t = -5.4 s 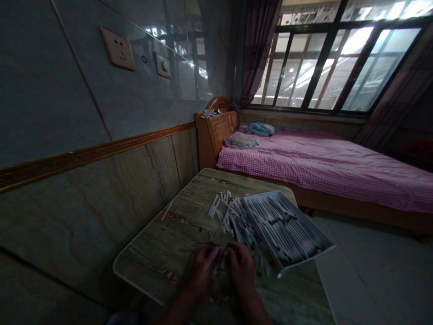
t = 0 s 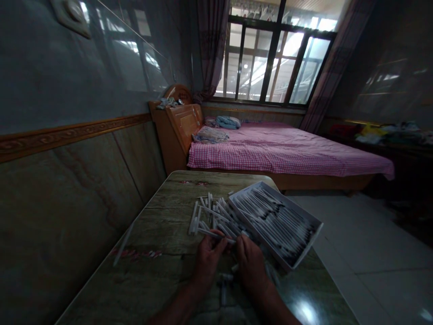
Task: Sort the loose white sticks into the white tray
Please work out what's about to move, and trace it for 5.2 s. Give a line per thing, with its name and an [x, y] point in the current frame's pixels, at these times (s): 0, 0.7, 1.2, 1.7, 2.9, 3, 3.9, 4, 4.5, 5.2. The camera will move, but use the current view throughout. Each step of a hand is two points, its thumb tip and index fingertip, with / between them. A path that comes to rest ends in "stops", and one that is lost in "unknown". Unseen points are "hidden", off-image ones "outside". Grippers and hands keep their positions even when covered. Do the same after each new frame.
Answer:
pile of loose white sticks: [217, 217] [217, 217] [217, 217] [217, 217] [216, 224] [216, 224] [217, 233] stops
left hand: [229, 238]/[224, 237] [231, 239]/[225, 239] [230, 238]/[229, 236] [238, 295]/[242, 278] [237, 274]/[241, 248] [232, 275]/[237, 250] [265, 250]/[263, 248] [263, 250]/[263, 247] [264, 255]/[262, 253] [247, 235]/[242, 231]
right hand: [239, 245]/[233, 250] [236, 243]/[236, 254] [254, 229]/[251, 245] [289, 254]/[283, 268] [286, 259]/[276, 263] [285, 258]/[274, 262] [286, 257]/[277, 267] [285, 257]/[277, 267] [283, 257]/[275, 266] [277, 261]/[266, 259]

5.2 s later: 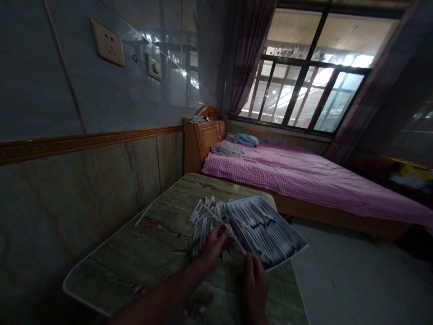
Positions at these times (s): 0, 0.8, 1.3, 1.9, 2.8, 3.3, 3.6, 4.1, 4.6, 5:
white stick: [235, 240] [228, 240] [227, 241] [228, 241] [226, 241] [228, 241] [227, 241] [226, 240] [226, 240] [231, 239]
left hand: [231, 231]/[228, 228] [216, 225]/[213, 224] [216, 222]/[212, 223] [214, 222]/[212, 222] [214, 222]/[212, 223] [216, 223]/[215, 223] [218, 224]/[216, 225] [216, 224]/[213, 225] [216, 224]/[214, 225] [218, 230]/[215, 226]
right hand: [249, 256]/[243, 258] [242, 257]/[239, 255] [241, 258]/[239, 255] [241, 257]/[240, 255] [237, 257]/[236, 255] [239, 256]/[237, 253] [237, 256]/[235, 252] [237, 257]/[234, 252] [238, 258]/[234, 252] [244, 258]/[241, 252]

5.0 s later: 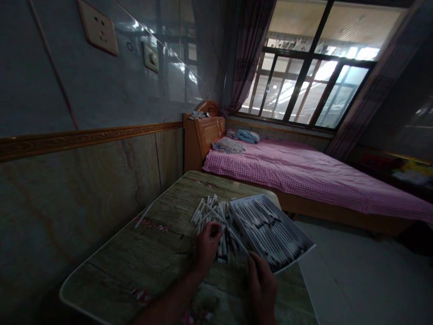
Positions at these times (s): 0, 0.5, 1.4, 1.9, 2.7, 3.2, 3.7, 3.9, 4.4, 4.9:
left hand: [223, 231]/[220, 227] [220, 233]/[223, 231] [226, 234]/[223, 220] [225, 229]/[225, 228] [212, 222]/[214, 218] [217, 226]/[219, 224] [208, 230]/[210, 219] [188, 256]/[190, 236] [219, 262]/[223, 237] [217, 236]/[222, 226]
right hand: [251, 261]/[247, 254] [249, 262]/[245, 254] [251, 258]/[246, 254] [246, 261]/[241, 256] [273, 242]/[269, 246] [270, 247]/[268, 252] [237, 297]/[238, 263] [216, 308]/[217, 268] [230, 248]/[226, 233] [231, 241]/[228, 231]

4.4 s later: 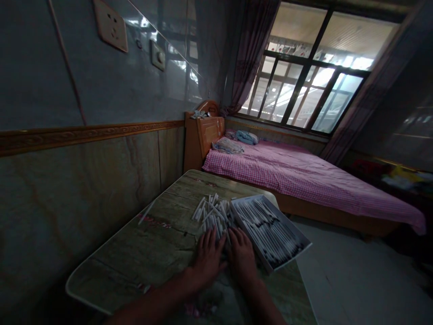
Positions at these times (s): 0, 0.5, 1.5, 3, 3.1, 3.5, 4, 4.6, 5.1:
pile of loose white sticks: [214, 218] [220, 211] [217, 214] stops
left hand: [220, 259]/[224, 235] [219, 233]/[224, 224] [222, 238]/[229, 236] [223, 226]/[220, 225] [223, 227]/[221, 225] [219, 221]/[216, 223] stops
right hand: [232, 245]/[228, 231] [233, 239]/[230, 229] [236, 241]/[233, 243] [240, 245]/[236, 241] [241, 245]/[236, 244] [242, 248]/[237, 246] [234, 243]/[228, 241] [234, 242]/[227, 234] [235, 242]/[228, 233]

